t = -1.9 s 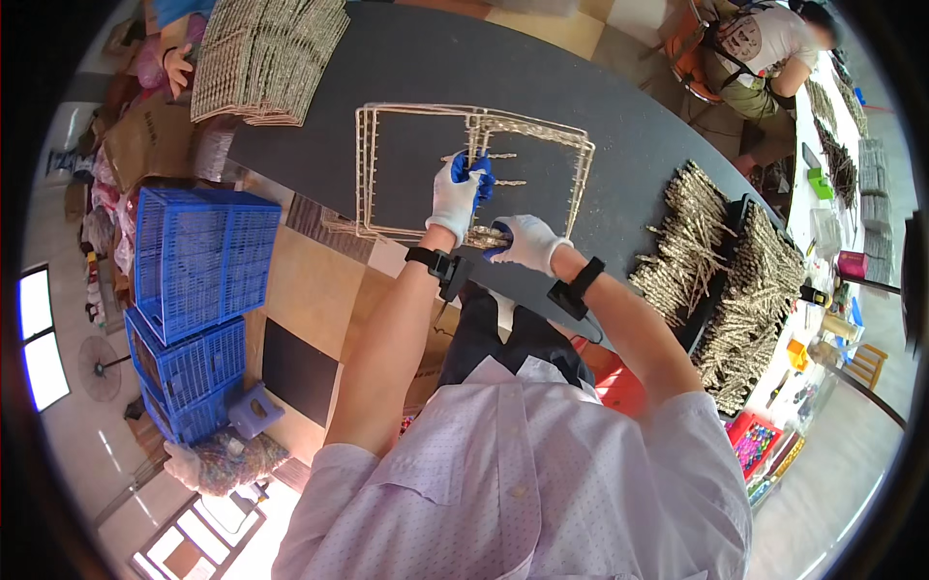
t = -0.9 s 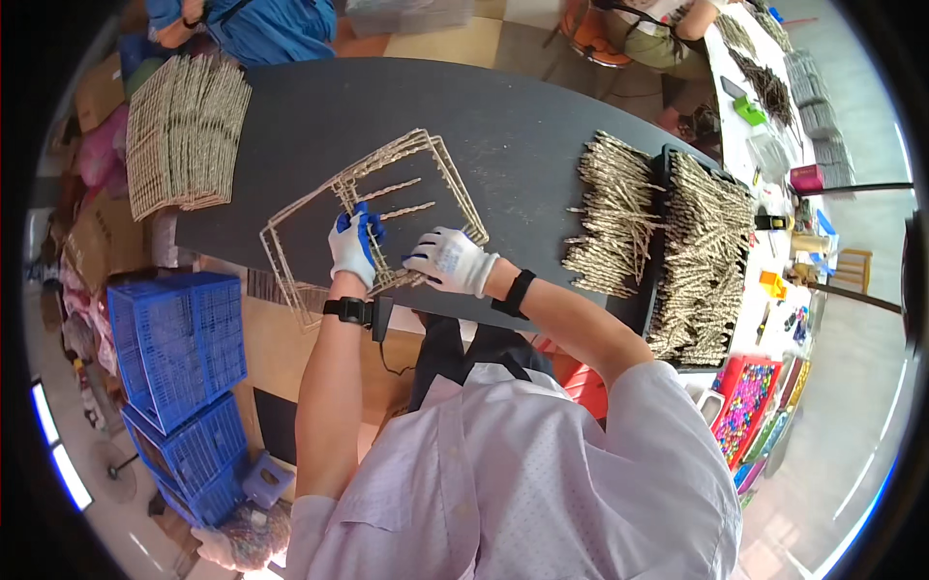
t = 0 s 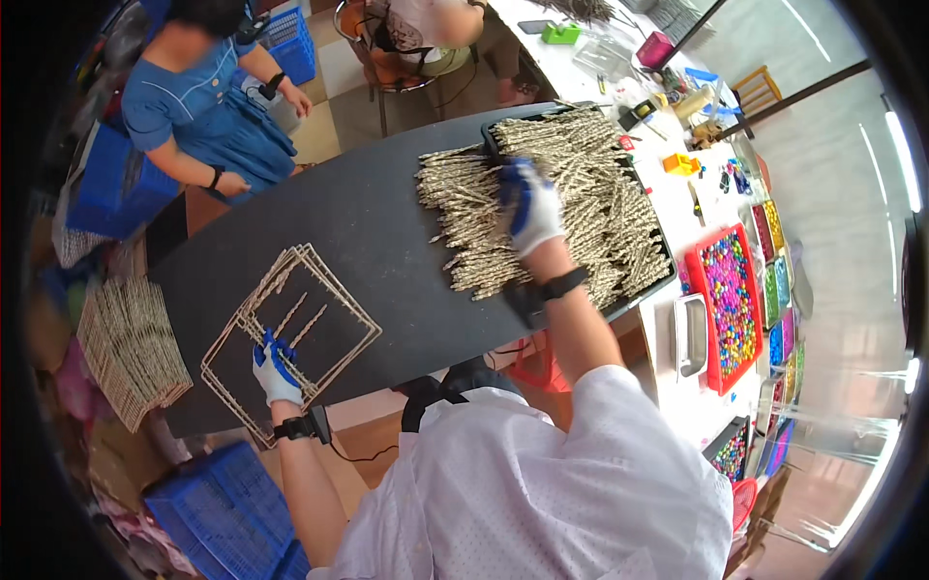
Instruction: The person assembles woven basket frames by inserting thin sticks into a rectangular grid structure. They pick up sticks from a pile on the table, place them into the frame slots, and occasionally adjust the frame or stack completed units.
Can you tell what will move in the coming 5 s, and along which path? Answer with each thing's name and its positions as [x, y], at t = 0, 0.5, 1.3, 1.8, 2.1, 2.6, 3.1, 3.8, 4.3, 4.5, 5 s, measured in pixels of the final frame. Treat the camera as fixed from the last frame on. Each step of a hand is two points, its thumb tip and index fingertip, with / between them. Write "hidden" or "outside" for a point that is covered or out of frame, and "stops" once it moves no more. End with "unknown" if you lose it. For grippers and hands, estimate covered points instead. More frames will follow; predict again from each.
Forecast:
empty rectangular wire frames: [283, 345] [309, 326] [323, 307] [312, 312] [318, 303] [309, 326] [313, 325] [279, 393] [267, 402] [277, 399] [303, 475]
bunch of twisted sticks: [276, 278] [329, 255] [436, 306] [397, 308] [436, 299] [386, 188] [348, 248] [505, 241] hidden hidden hidden
left hand: [269, 337]/[270, 329] [309, 321]/[305, 311] [325, 342]/[317, 307] [328, 342]/[316, 305] [329, 328]/[313, 299] [304, 329]/[296, 315] [315, 322]/[307, 315] [267, 393]/[264, 384] [254, 398]/[256, 390] [264, 403]/[262, 403] [298, 474]/[291, 475]
right hand: [520, 163]/[514, 163] [637, 162]/[630, 161] [363, 266]/[365, 327] [345, 292]/[351, 324] [350, 263]/[346, 294] [366, 198]/[364, 182] [331, 282]/[317, 271] [519, 219]/[506, 217] [657, 265]/[658, 261] [674, 254]/[668, 246] [408, 293]/[395, 271]

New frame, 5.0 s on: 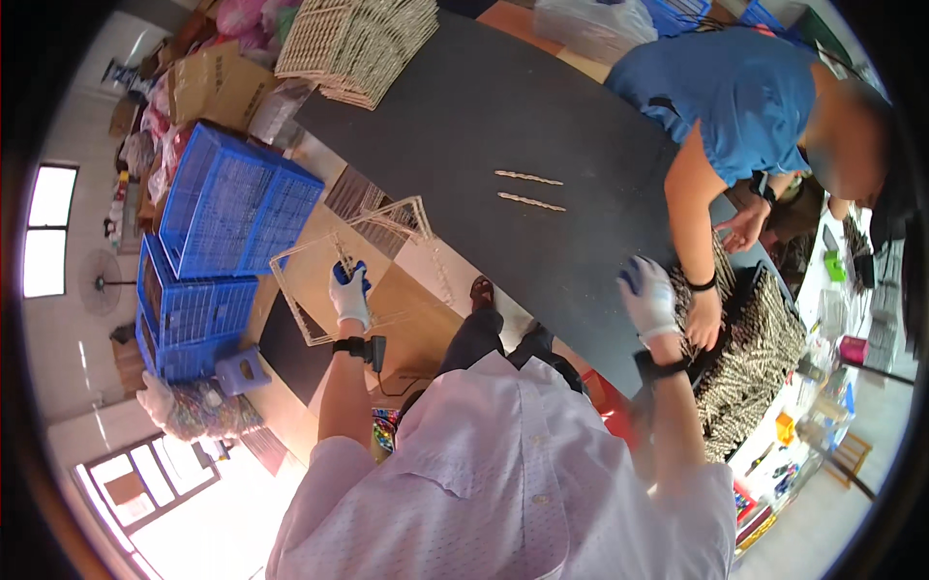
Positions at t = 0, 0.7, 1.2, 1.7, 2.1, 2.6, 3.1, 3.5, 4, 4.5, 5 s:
empty rectangular wire frames: [356, 264] [388, 236] [390, 210] [390, 210] [390, 210] [390, 210] [390, 210] hidden hidden hidden hidden
small stack of woven stick panels: hidden hidden hidden hidden hidden hidden [329, 18] [329, 18] [351, 18] [347, 23] [347, 14]
pair of twisted sticks: [530, 190] [571, 202] [561, 203] [606, 347] hidden hidden hidden hidden hidden hidden hidden
left hand: [365, 263]/[357, 257] [381, 239]/[373, 236] [404, 234]/[400, 236] [358, 273]/[360, 274] [351, 242]/[356, 240] [340, 250]/[343, 251] [327, 177]/[323, 172] [325, 95]/[330, 95] [346, 82]/[347, 79] stops
right hand: [627, 281]/[638, 259] [579, 228]/[579, 196] [564, 229]/[571, 200] [590, 336]/[598, 337] [692, 449]/[693, 451] [682, 462]/[683, 465] [617, 350]/[622, 340] outside outside outside outside

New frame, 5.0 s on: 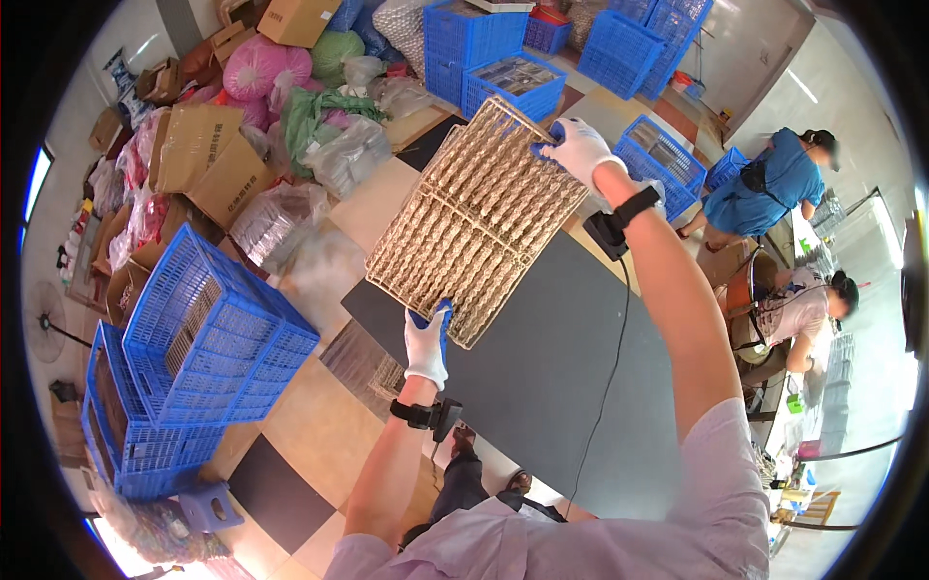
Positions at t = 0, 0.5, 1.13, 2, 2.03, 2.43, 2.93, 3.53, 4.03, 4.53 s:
small stack of woven stick panels: [475, 220] [465, 242] [585, 437] [604, 441] [610, 440] [607, 421] [607, 419] [606, 418] [604, 417] [611, 421]
left hand: [443, 308]/[424, 291] [435, 326]/[415, 305] [501, 414]/[493, 395] [546, 421]/[540, 399] [547, 419]/[540, 397] [558, 413]/[558, 388] [602, 433]/[610, 408] [600, 422]/[606, 400] [564, 410]/[531, 387] [574, 411]/[566, 403]
right hand: [543, 147]/[559, 125] [562, 162]/[566, 141] [659, 438]/[665, 421] [636, 469]/[642, 457] [637, 469]/[643, 457] [643, 442]/[645, 434] [656, 407]/[651, 413] [649, 430]/[658, 429] [606, 418]/[616, 397] [605, 416]/[612, 398]

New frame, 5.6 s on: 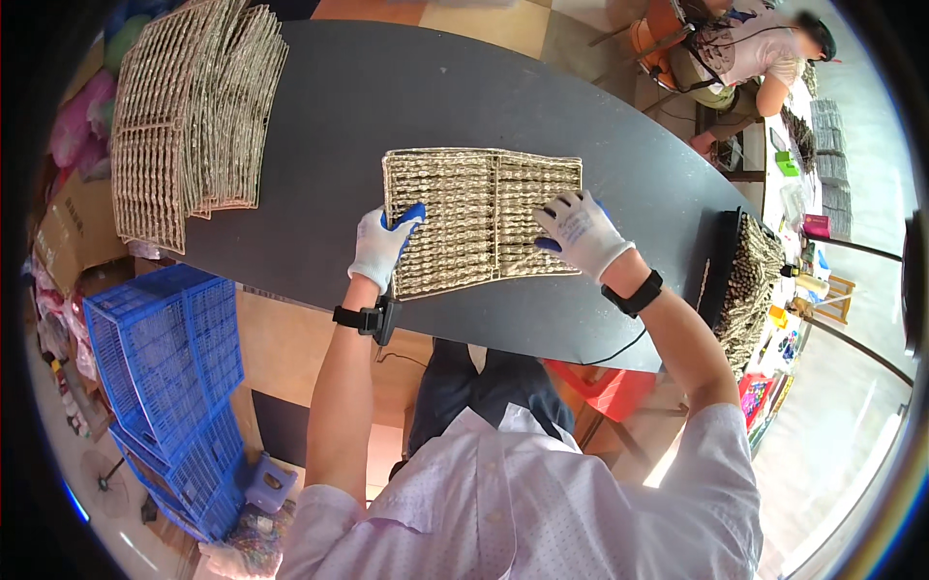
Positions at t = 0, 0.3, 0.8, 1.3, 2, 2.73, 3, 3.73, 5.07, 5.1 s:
small stack of woven stick panels: [493, 216] [488, 214] [488, 211] [490, 216] [491, 215] [514, 204] [547, 219] [575, 239] [477, 217] [479, 220]
left hand: [416, 218]/[407, 211] [405, 218]/[400, 208] [412, 222]/[399, 211] [418, 230]/[400, 218] [415, 221]/[400, 212] [472, 212]/[449, 190] [484, 219]/[459, 197] [518, 298]/[500, 305] [385, 234]/[384, 223] [385, 233]/[386, 221]
right hand: [541, 248]/[542, 212] [532, 262]/[515, 194] [523, 248]/[508, 176] [521, 241]/[506, 174] [523, 232]/[508, 161] [517, 227]/[503, 165] [517, 222]/[506, 164] [497, 184]/[490, 175] [525, 209]/[515, 165] [526, 212]/[517, 166]

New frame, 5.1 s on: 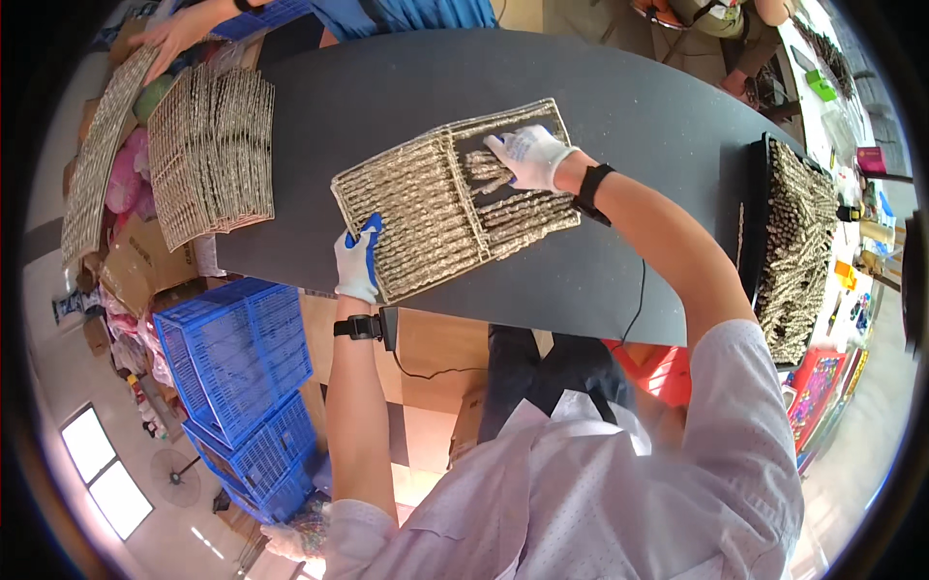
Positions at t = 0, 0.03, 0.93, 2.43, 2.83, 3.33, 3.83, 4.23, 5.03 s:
small stack of woven stick panels: [464, 194] [468, 196] [490, 204] [482, 215] [464, 218] [497, 218] [516, 226] [527, 242] [558, 253]
bunch of twisted sticks: [491, 168] [494, 170] [515, 166] [806, 331] hidden hidden hidden hidden hidden
bunch of twisted sticks: [525, 217] [529, 219] [555, 218] [538, 230] [519, 228] [550, 237] [564, 253] [557, 263] [576, 261]
left hand: [374, 223]/[376, 213] [375, 222]/[378, 212] [403, 224]/[409, 221] [409, 229]/[413, 225] [394, 231]/[398, 226] [408, 235]/[413, 233] [425, 259]/[425, 247] [450, 290]/[447, 274] [474, 300]/[465, 283]
right hand: [514, 178]/[495, 136] [516, 181]/[498, 137] [539, 179]/[517, 135] [814, 320]/[809, 315] [800, 310]/[786, 314] [805, 322]/[808, 319] [582, 269]/[580, 234] [579, 271]/[561, 231] [580, 269]/[577, 252]

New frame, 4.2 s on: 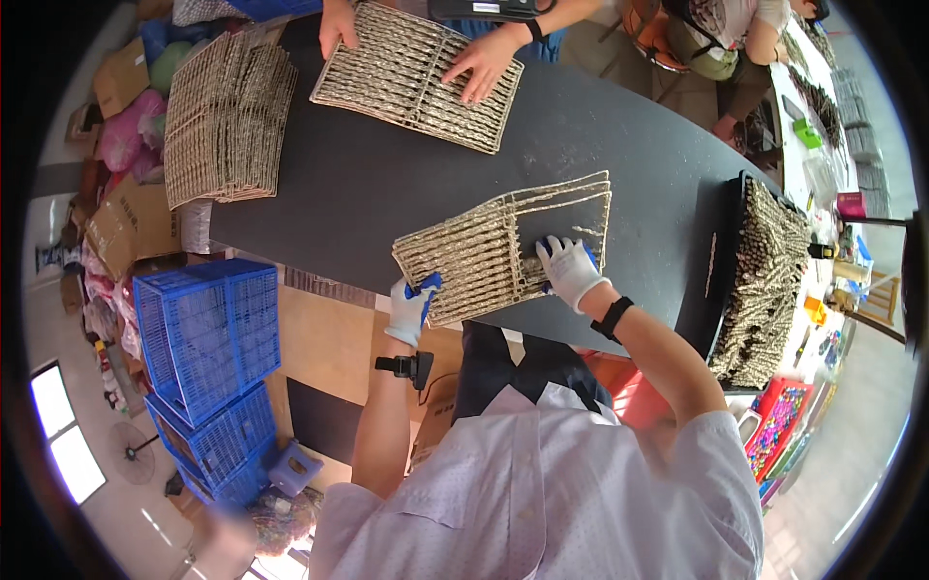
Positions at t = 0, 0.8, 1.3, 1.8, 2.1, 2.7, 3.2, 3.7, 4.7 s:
small stack of woven stick panels: [511, 249] [540, 260] [545, 261] [538, 247] [525, 232] [515, 230] [510, 214] [531, 230] [532, 226]
bunch of twisted sticks: [537, 271] [554, 273] [550, 274] [550, 264] [545, 263] [534, 259] [538, 243] [578, 214] [570, 261]
left hand: [434, 285]/[433, 271] [457, 296]/[450, 279] [462, 295]/[449, 280] [450, 285]/[447, 268] [437, 263]/[435, 246] [424, 254]/[423, 233] [424, 240]/[419, 217] [444, 245]/[444, 235] [447, 251]/[447, 239]
right hand: [557, 281]/[544, 242] [557, 280]/[556, 264] [553, 273]/[560, 268] [554, 272]/[548, 248] [553, 272]/[545, 250] [535, 273]/[543, 256] [540, 257]/[543, 242] [572, 224]/[576, 206] [569, 265]/[566, 243]

